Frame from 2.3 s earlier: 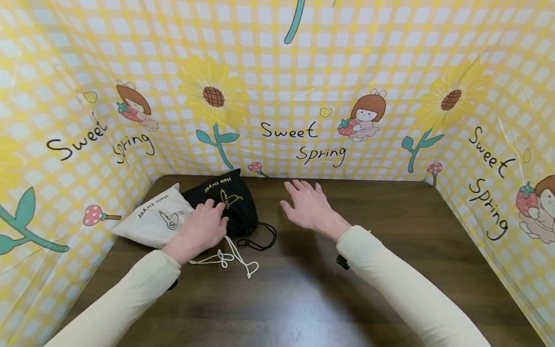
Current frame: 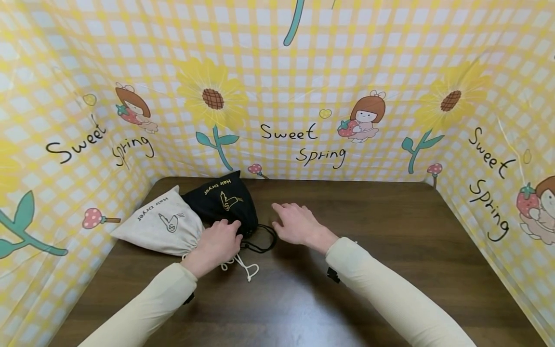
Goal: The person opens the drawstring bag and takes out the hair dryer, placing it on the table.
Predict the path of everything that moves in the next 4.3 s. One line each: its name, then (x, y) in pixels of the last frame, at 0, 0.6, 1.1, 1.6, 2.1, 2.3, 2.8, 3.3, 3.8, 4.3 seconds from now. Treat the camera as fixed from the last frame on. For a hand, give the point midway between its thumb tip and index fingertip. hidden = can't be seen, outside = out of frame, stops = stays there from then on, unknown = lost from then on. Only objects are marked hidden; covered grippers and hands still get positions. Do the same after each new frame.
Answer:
black drawstring hair dryer bag: (225, 203) (225, 203) (227, 204) (231, 206) (236, 209) (236, 209) (238, 213) (241, 217) stops
left hand: (231, 230) (232, 231) (237, 231) (242, 234) (247, 239) (248, 240) (250, 245) (252, 251) (251, 253) (246, 250)
right hand: (264, 212) (262, 215) (264, 221) (268, 230) (270, 234) (270, 235) (269, 238) (274, 237) (284, 234) (293, 223)

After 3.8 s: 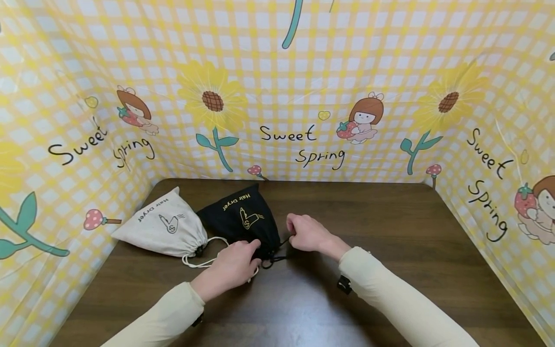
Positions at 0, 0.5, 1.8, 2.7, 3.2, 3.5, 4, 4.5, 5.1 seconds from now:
right hand: (283, 234) (292, 224) (272, 236) (267, 240) (271, 240) stops

